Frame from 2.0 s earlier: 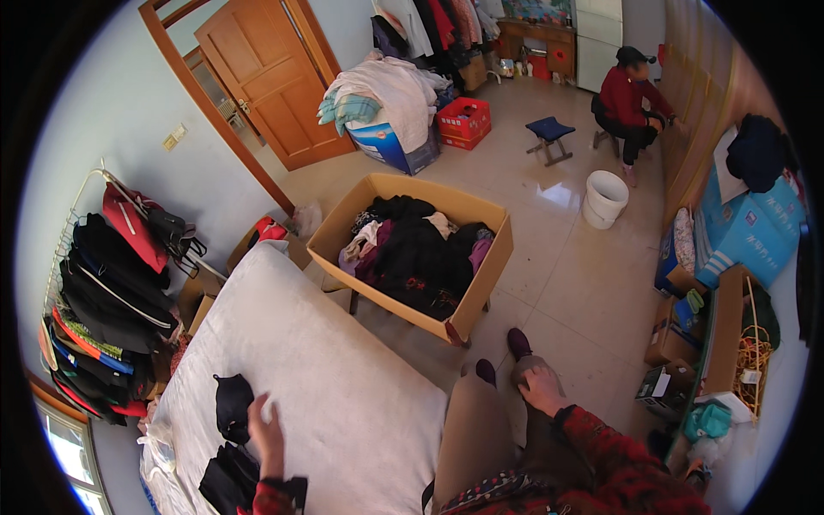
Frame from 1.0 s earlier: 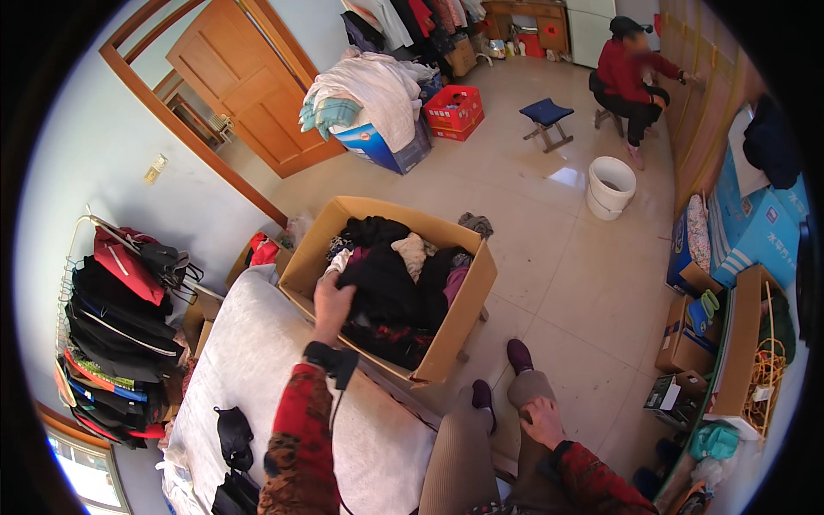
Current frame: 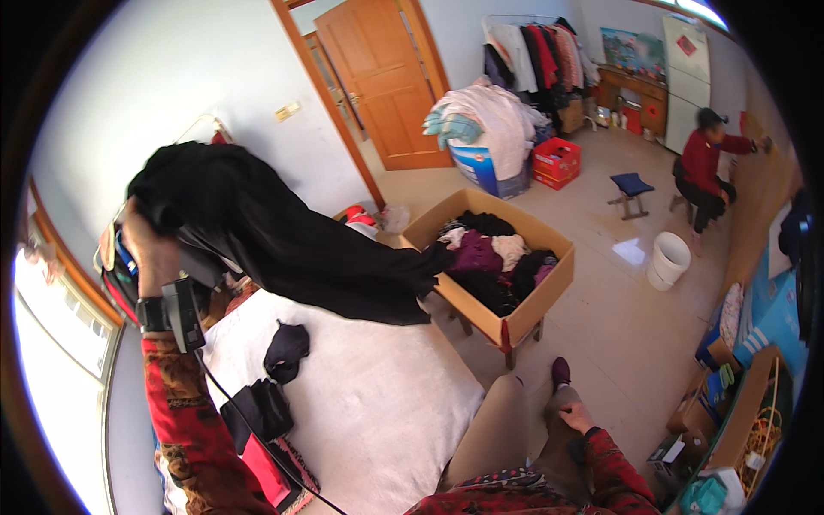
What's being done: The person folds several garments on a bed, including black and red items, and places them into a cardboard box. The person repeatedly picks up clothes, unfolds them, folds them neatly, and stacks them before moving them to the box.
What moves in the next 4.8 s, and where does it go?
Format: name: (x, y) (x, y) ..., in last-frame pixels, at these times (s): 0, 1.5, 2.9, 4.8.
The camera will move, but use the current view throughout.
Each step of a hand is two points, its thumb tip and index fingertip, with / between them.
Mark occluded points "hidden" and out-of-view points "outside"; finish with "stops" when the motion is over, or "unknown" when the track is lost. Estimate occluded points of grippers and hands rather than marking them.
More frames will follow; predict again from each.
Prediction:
black pleated skirt: (277, 238) (391, 392) (390, 395) (599, 234)
left hand: (139, 193)/(153, 179) (378, 446)/(372, 441) (363, 466)/(360, 447) (456, 3)/(458, 31)
right hand: (559, 412)/(562, 409) (460, 439)/(456, 421) (461, 459)/(452, 445) (700, 48)/(708, 64)

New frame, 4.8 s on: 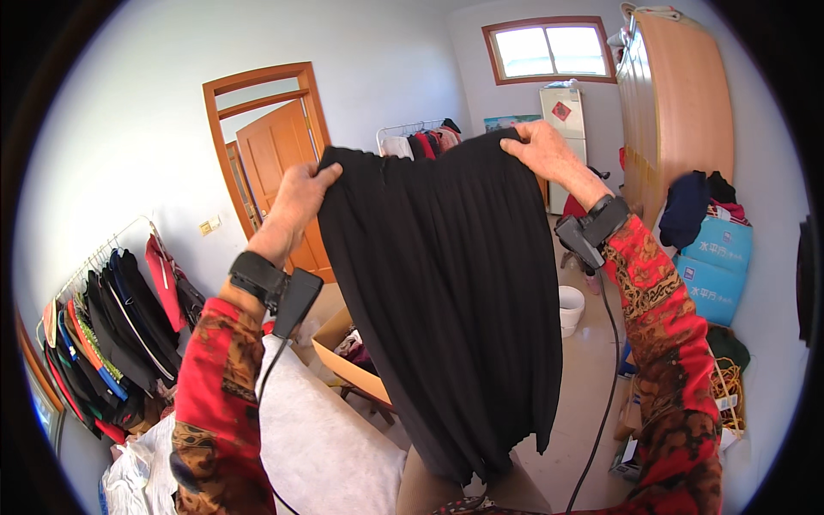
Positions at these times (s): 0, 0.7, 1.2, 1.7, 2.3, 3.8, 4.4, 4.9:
black pleated skirt: (451, 296) (482, 297) (476, 304) (462, 330) (461, 309) (476, 316) (297, 316) (313, 488)
left hand: (335, 162)/(337, 179) (433, 172)/(437, 186) (446, 176)/(456, 187) (415, 223)/(425, 227) (418, 210)/(427, 207) (377, 414)/(375, 409) (172, 418)/(172, 411) outside
right hand: (501, 137)/(512, 144) (479, 156)/(488, 160) (445, 168)/(446, 184) (446, 183)/(450, 191) (423, 218)/(447, 219) (465, 53)/(477, 69) (345, 170)/(356, 169) (419, 497)/(422, 486)

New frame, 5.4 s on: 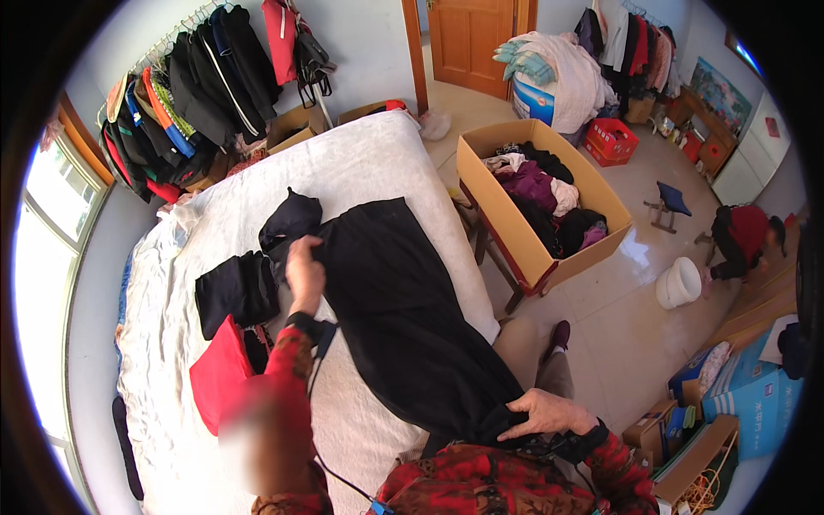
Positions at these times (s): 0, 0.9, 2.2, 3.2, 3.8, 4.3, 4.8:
black pleated skirt: (406, 322) (392, 301) (389, 302) (384, 278) (390, 335) (380, 361) (356, 214)
left hand: (311, 263)/(316, 242) (396, 368)/(419, 370) (366, 351)/(369, 351) (361, 286)/(361, 294) (352, 334)/(361, 335) (347, 364)/(355, 362) (317, 216)/(318, 211)
right hand: (501, 440)/(517, 423) (442, 366)/(447, 350) (452, 324)/(454, 316) (416, 269)/(422, 276) (422, 318)/(420, 318) (409, 346)/(409, 342) (381, 195)/(380, 189)

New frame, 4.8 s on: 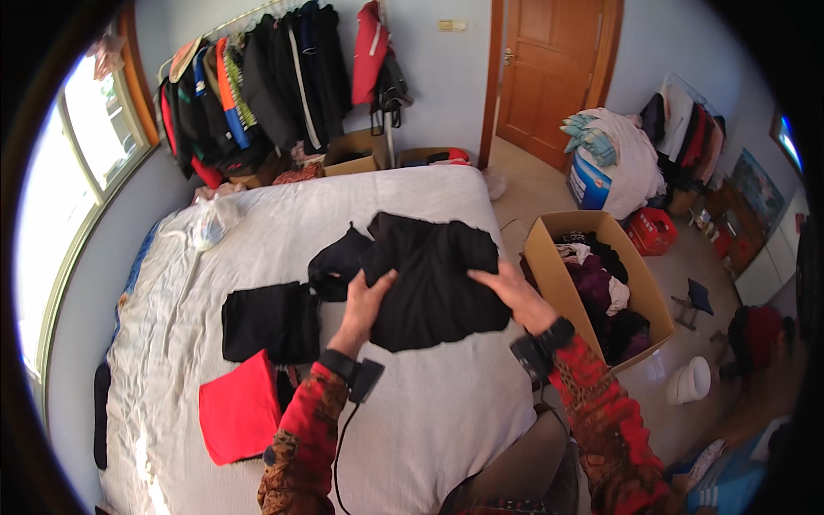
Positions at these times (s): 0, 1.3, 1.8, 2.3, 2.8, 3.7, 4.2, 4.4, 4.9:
black pleated skirt: (431, 281) (439, 249) (439, 249) (442, 249) (450, 354) (445, 381) (450, 390) (451, 396) (474, 391)
left hand: (391, 273)/(389, 265) (479, 357)/(473, 338) (467, 337)/(461, 325) (440, 285)/(432, 279) (439, 445)/(436, 437) (416, 479)/(423, 482) (433, 484)/(435, 478) (433, 488)/(438, 478) (498, 475)/(476, 439)
right hand: (471, 273)/(465, 263) (627, 333)/(624, 333) (589, 328)/(594, 314) (622, 363)/(622, 357) (511, 355)/(516, 340) (456, 418)/(465, 396) (454, 501)/(450, 496) (463, 478)/(463, 458) (507, 462)/(497, 440)

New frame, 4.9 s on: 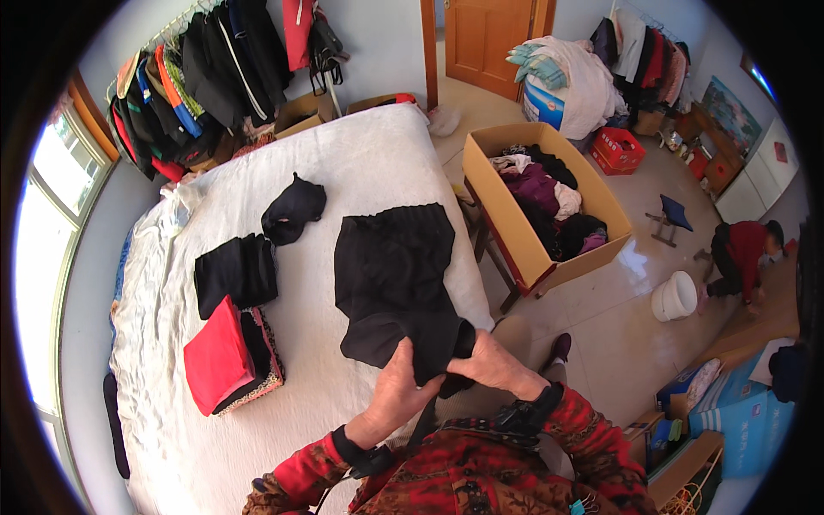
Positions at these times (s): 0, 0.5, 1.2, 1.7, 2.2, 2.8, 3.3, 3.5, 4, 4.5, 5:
black pleated skirt: (399, 290) (497, 299) (710, 244) (716, 277) (734, 254) (696, 251) (698, 256) (699, 254) (701, 262) (717, 250) (724, 230)
left hand: (444, 379)/(415, 341) (579, 307)/(554, 252) (760, 130)/(753, 118) (721, 68)/(722, 66) unknown
right hand: (444, 360)/(433, 339) (594, 279)/(590, 255) unknown

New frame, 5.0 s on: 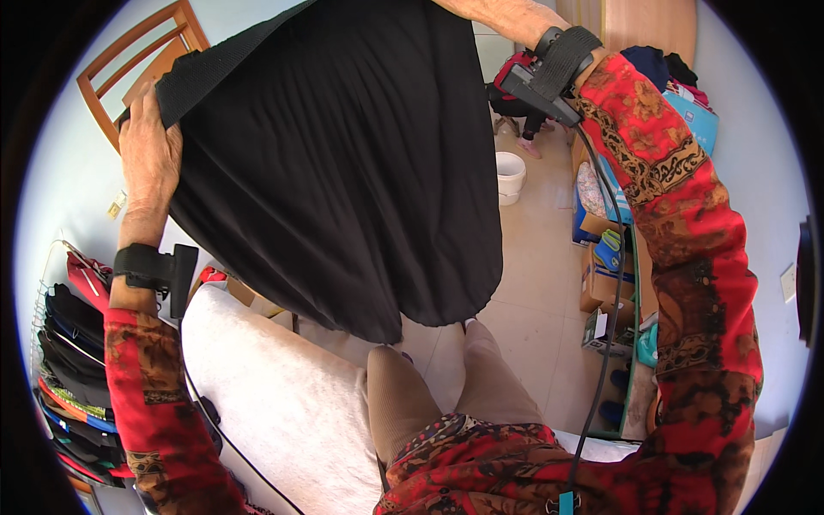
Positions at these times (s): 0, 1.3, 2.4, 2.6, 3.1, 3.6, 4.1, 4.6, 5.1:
black pleated skirt: (348, 161) (343, 189) (396, 174) (422, 204) (395, 243) (395, 251) (355, 220) (269, 211) (212, 280)
left hand: (175, 106)/(157, 81) (168, 156)/(180, 142) (231, 100)/(255, 85) (261, 99)/(285, 93) (328, 113)/(334, 108) (354, 161)/(307, 111) (285, 133)/(288, 128) (144, 85)/(152, 89) (44, 186)/(52, 179)
right hand: outside outside/(380, 2) outside (490, 20)/(442, 22) (360, 94)/(328, 89) (328, 111)/(329, 120) (294, 103)/(310, 82) (369, 297)/(378, 273) (377, 311)/(377, 300)

